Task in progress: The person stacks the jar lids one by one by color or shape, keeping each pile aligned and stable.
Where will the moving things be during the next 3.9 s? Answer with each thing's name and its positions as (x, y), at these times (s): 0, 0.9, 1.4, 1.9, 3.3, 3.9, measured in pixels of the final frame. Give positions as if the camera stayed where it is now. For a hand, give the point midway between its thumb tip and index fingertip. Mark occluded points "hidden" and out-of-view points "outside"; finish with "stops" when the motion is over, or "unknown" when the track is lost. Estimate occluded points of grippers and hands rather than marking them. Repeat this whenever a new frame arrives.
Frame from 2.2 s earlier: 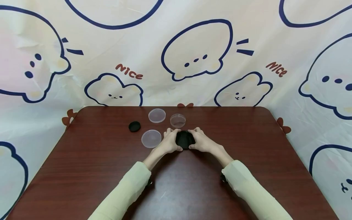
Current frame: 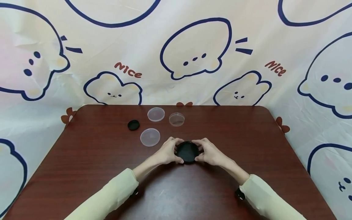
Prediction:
large black lid: (188, 152) (186, 160) (186, 160) (187, 160) stops
left hand: (180, 152) (178, 160) (178, 160) (177, 160) (170, 151) (147, 131)
right hand: (191, 150) (189, 157) (190, 158) (190, 158) (190, 153) (180, 142)

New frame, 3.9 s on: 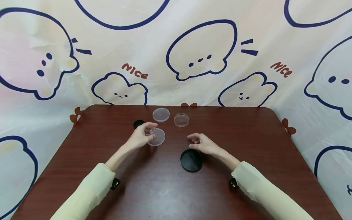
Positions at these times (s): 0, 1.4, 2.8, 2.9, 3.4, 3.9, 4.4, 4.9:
small black lid: (139, 123) (139, 123) (140, 123) (140, 123) (142, 121) (146, 122) (151, 122) (159, 124)
left hand: (152, 131) (129, 125) (135, 124) (134, 124) (135, 122) (140, 123) (145, 123) (152, 125)
right hand: (185, 142) (139, 124) (139, 124) (139, 124) (140, 120) (144, 121) (149, 122) (156, 124)

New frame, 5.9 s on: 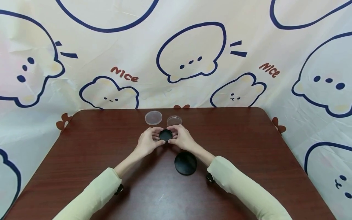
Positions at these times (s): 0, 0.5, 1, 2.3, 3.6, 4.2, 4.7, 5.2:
small black lid: (166, 135) (173, 139) (180, 149) (185, 160) (185, 162) stops
left hand: (160, 136) (167, 140) (175, 150) (179, 161) (178, 161) (179, 158) (172, 151) (154, 143)
right hand: (164, 135) (171, 140) (179, 148) (185, 160) (185, 161) (185, 158) (183, 150) (169, 145)

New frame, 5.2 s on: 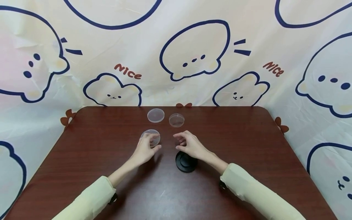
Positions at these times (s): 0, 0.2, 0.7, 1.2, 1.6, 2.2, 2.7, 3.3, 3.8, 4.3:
translucent plastic lid: (151, 137) (151, 137) (151, 137) (151, 138) (150, 138) (151, 137) (152, 137) (157, 136) (162, 136) (170, 135)
left hand: (156, 141) (150, 139) (142, 140) (143, 139) (144, 139) (144, 139) (145, 137) (149, 137) (155, 137) (162, 136)
right hand: (171, 143) (164, 140) (155, 140) (151, 137) (151, 138) (152, 137) (152, 136) (158, 135) (163, 135) (170, 135)

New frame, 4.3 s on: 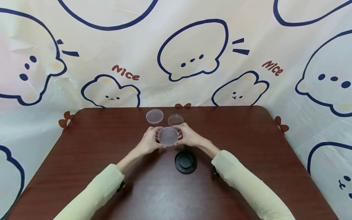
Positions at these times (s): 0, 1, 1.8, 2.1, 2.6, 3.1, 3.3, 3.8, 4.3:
translucent plastic lid: (168, 136) (183, 136) stops
left hand: (161, 137) (176, 137) stops
right hand: (169, 136) (184, 135) stops

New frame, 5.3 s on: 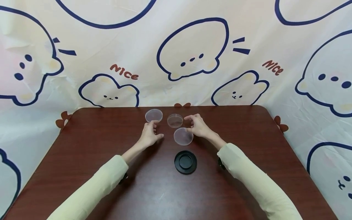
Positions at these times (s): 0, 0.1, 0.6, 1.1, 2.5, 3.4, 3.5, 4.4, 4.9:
translucent plastic lid: (154, 116) (154, 116) (154, 116) (154, 116) (152, 115) (155, 118) (156, 119) (167, 125) (174, 126)
left hand: (157, 128) (154, 127) (149, 123) (146, 118) (146, 116) (149, 120) (149, 120) (160, 127) (167, 128)
right hand: (181, 124) (179, 124) (169, 117) (157, 114) (153, 114) (156, 118) (157, 119) (168, 125) (175, 126)

